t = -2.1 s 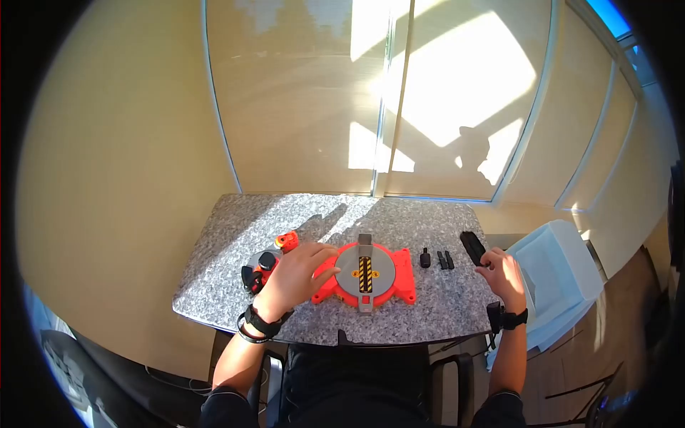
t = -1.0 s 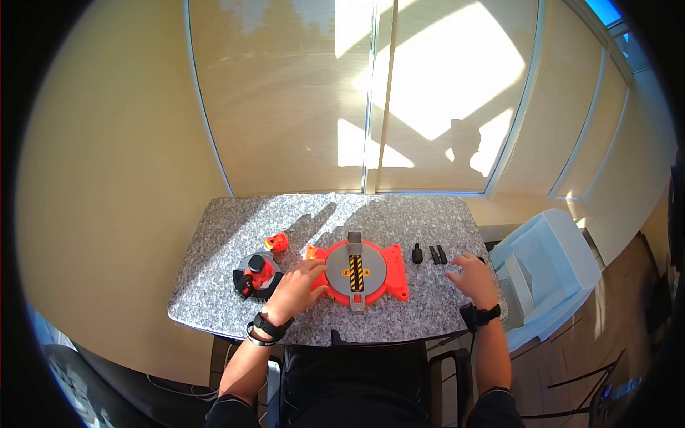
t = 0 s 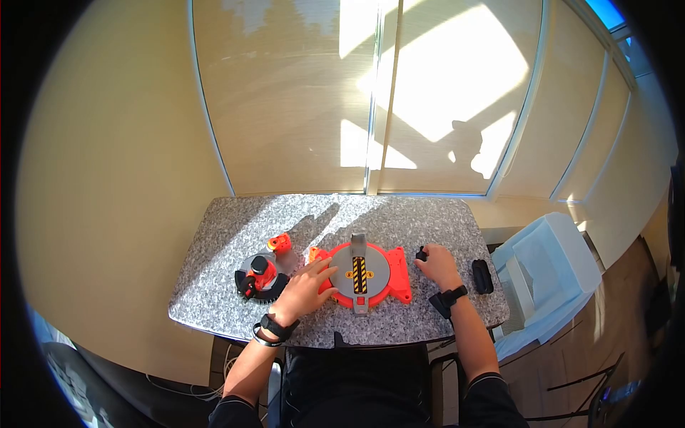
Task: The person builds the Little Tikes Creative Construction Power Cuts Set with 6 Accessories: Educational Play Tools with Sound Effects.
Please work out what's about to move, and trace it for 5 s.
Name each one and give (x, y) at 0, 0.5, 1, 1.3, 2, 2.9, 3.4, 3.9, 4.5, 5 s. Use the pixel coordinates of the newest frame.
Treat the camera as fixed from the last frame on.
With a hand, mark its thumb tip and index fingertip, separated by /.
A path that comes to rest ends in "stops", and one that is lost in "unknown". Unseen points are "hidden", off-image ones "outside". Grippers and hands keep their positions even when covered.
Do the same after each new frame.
right hand: (416, 259)/(425, 251) (421, 259)/(426, 250) (416, 248)/(424, 248) (417, 249)/(423, 251) (417, 247)/(422, 250) (417, 248)/(422, 247) (416, 252)/(421, 250) (415, 252)/(421, 251) (415, 255)/(419, 252) (412, 258)/(416, 240)

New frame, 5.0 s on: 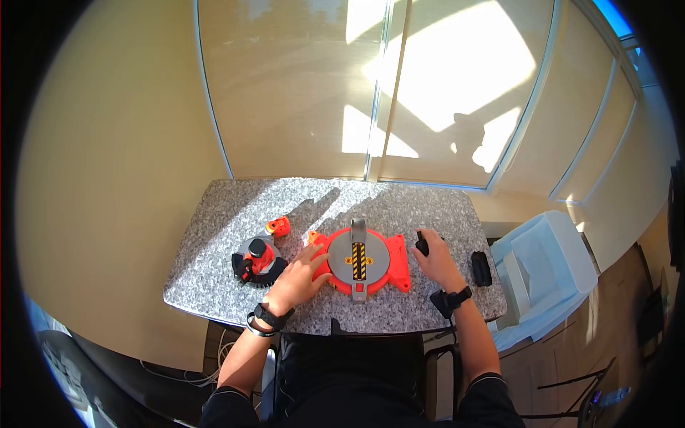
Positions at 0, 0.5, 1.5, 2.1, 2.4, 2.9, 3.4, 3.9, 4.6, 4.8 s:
black screw-in knob handle: (423, 246) (424, 243) (427, 246) (422, 253) (420, 262) (410, 275) (402, 286) (402, 283) (401, 301) (401, 301)
left hand: (329, 274)/(327, 252) (329, 275)/(327, 252) (329, 274)/(326, 252) (327, 283)/(327, 252) (321, 283)/(324, 251) (323, 282)/(323, 254) (328, 285)/(327, 259) (329, 292)/(328, 264) stops
right hand: (413, 246)/(418, 228) (417, 242)/(421, 225) (421, 242)/(421, 228) (414, 251)/(415, 236) (408, 264)/(410, 245) (398, 275)/(408, 262) (390, 291)/(399, 279) (396, 288)/(399, 272) (398, 308)/(397, 292) (398, 308)/(396, 292)

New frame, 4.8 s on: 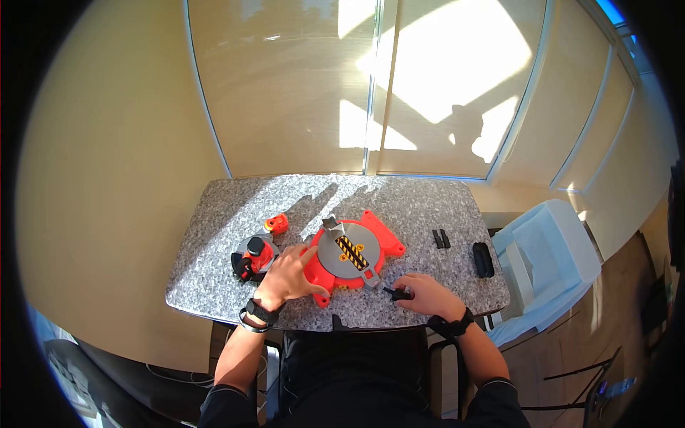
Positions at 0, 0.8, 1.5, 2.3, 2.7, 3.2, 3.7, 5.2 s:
left hand: (326, 293)/(315, 243) (343, 295)/(331, 254) (343, 295)/(351, 267) (351, 284)/(369, 260) (351, 283)/(377, 263) (353, 283)/(377, 266) unknown
right hand: (398, 302)/(397, 286) (394, 290)/(396, 274) stops

